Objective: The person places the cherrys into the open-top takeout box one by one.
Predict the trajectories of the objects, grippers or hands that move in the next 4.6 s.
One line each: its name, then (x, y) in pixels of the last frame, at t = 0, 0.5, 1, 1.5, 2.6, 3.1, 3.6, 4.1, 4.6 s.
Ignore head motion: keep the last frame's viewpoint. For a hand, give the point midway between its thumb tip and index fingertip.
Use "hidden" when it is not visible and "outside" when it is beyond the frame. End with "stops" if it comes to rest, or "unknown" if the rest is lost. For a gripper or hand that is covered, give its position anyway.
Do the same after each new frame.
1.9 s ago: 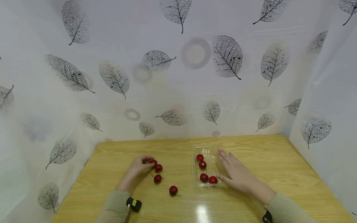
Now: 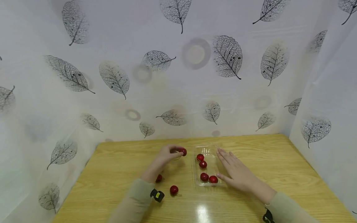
red cherry: (183, 152) (197, 153) (204, 161) (206, 165) (204, 170) stops
left hand: (183, 151) (199, 154) (205, 161) (206, 165) (196, 154) (182, 150) (172, 152) (163, 157) (159, 161)

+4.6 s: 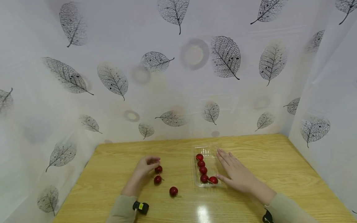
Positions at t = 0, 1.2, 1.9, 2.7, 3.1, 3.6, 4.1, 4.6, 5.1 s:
red cherry: (158, 169) (158, 167) (162, 163) (179, 157) (190, 156) (203, 158) (207, 163) (208, 166) (211, 167)
left hand: (159, 162) (160, 167) (163, 163) (181, 157) (192, 155) (204, 158) (209, 164) (211, 167) (209, 163)

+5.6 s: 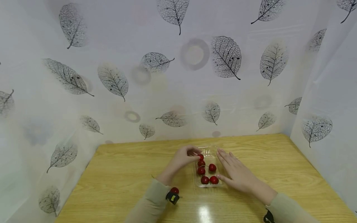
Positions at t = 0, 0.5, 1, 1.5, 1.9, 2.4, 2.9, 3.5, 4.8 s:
red cherry: (159, 180) (159, 180) (159, 180) (159, 180) (159, 180) (159, 180) (159, 180) (159, 180) (167, 166)
left hand: (200, 155) (183, 148) (170, 152) (165, 159) (161, 164) (160, 171) (161, 179) (162, 181) (169, 167)

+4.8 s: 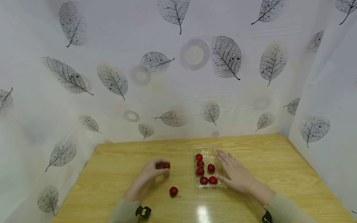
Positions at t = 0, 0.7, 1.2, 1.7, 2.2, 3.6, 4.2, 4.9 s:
red cherry: (166, 166) (193, 160) (203, 164) (205, 167) (213, 174) stops
left hand: (169, 167) (195, 162) (206, 166) (208, 170) (208, 169) (177, 165) (173, 175) (174, 187)

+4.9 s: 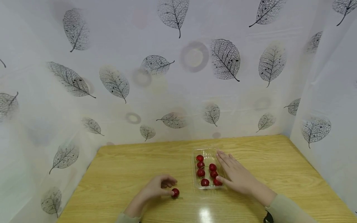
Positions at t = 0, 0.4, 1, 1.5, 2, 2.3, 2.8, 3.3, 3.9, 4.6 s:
red cherry: (175, 193) (175, 193) (175, 189) (175, 184) (177, 176) (181, 172) (189, 163) (195, 154) (201, 154) (204, 158)
left hand: (175, 188) (176, 192) (176, 191) (176, 185) (177, 177) (181, 172) (189, 163) (196, 155) (202, 154) (204, 158)

